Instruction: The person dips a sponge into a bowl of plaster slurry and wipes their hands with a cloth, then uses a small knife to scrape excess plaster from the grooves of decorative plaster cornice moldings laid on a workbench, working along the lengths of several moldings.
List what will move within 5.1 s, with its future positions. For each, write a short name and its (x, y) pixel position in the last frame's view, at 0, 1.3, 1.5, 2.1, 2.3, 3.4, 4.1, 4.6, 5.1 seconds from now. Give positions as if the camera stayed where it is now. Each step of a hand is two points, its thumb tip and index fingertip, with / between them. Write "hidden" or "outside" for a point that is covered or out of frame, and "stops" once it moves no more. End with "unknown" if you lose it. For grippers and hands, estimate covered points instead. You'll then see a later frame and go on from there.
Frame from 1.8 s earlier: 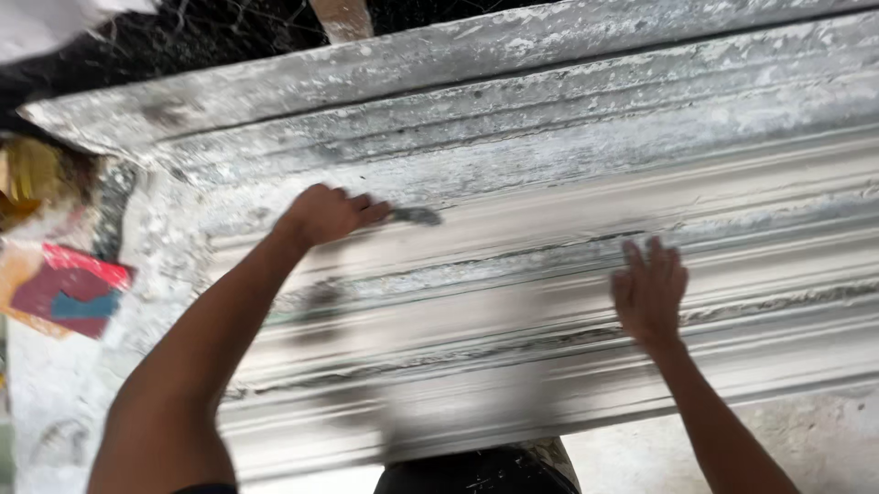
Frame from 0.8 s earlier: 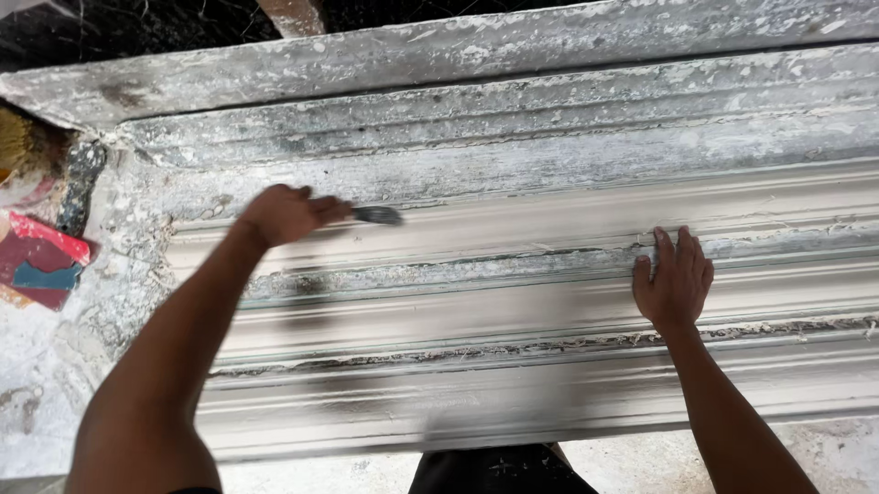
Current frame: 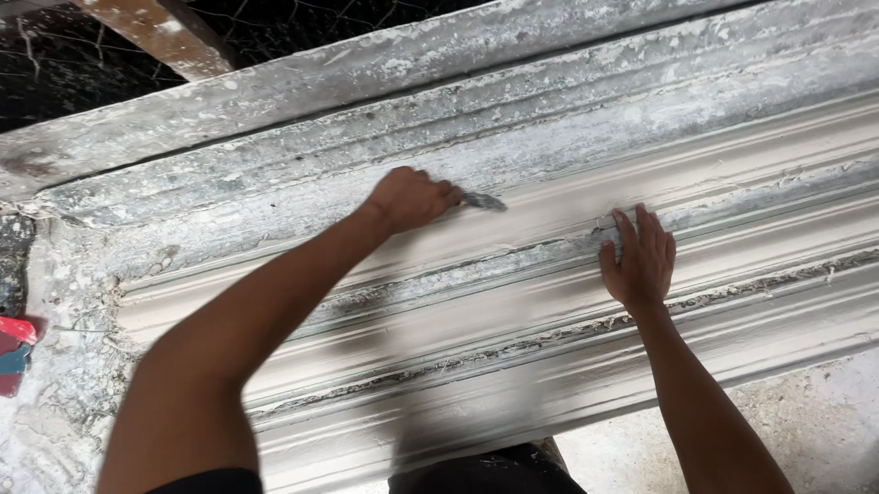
small putty knife with purple handle: (470, 199) (630, 152) (590, 165) (680, 141) (740, 127) outside outside outside outside
left hand: (440, 203)/(449, 195) (600, 155)/(605, 151) (563, 163)/(583, 150) (656, 139)/(667, 132) (713, 125)/(715, 118) (851, 98)/(855, 91) outside outside outside
right hand: (606, 243)/(618, 211) (610, 254)/(619, 215) (759, 198)/(784, 161) (792, 193)/(811, 157) (782, 195)/(805, 159) outside outside outside outside

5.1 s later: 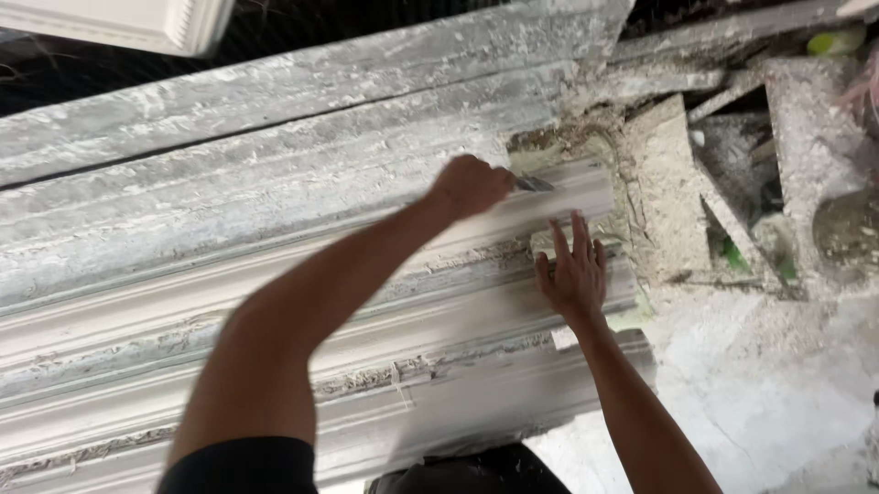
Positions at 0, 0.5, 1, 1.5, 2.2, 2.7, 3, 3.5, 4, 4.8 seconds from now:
small putty knife with purple handle: (523, 181) (548, 173) (562, 172) (514, 181) (530, 180) (535, 157) (484, 168) (498, 161) (295, 335) outside
left hand: (493, 193)/(491, 187) (517, 179)/(505, 180) (530, 177)/(516, 181) (482, 186)/(485, 178) (509, 186)/(509, 178) (518, 163)/(523, 158) (467, 168)/(476, 175) (480, 181)/(488, 166) (306, 354)/(286, 327) outside
right hand: (541, 255)/(555, 218) (535, 254)/(551, 220) (534, 255)/(549, 220) (534, 256)/(548, 220) (531, 259)/(546, 223) (535, 258)/(546, 224) (537, 256)/(548, 221) (544, 253)/(554, 218) (552, 237)/(560, 203) outside

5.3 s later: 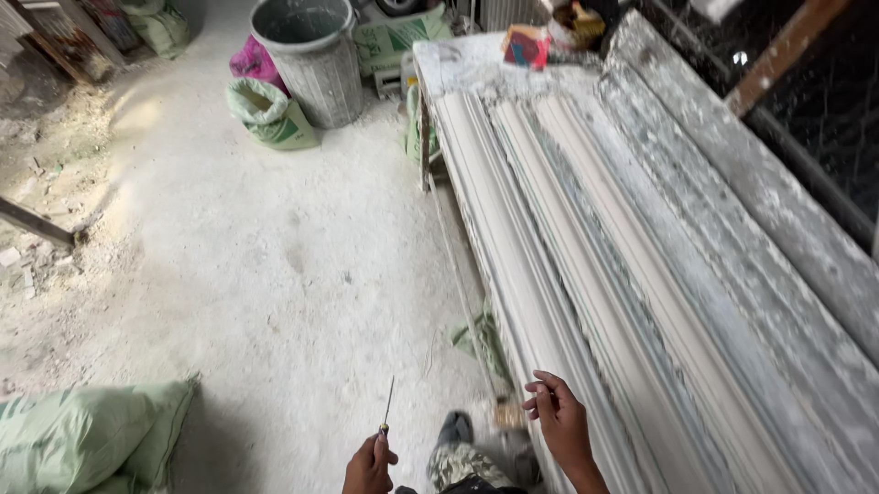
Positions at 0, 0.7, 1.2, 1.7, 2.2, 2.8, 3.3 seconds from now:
small putty knife with purple handle: (386, 419) (507, 191) (550, 157) (545, 146) stops
left hand: (383, 427)/(390, 432) (508, 206)/(503, 198) (559, 170)/(541, 162) (557, 163)/(541, 155) (551, 161)/(538, 152) (546, 160)/(534, 156) (552, 156)/(539, 146)
right hand: (540, 386)/(535, 372) (619, 282)/(632, 275) (611, 299)/(643, 291) (609, 304)/(639, 295) (610, 303)/(640, 293) (610, 300)/(640, 292) (609, 296)/(641, 285)

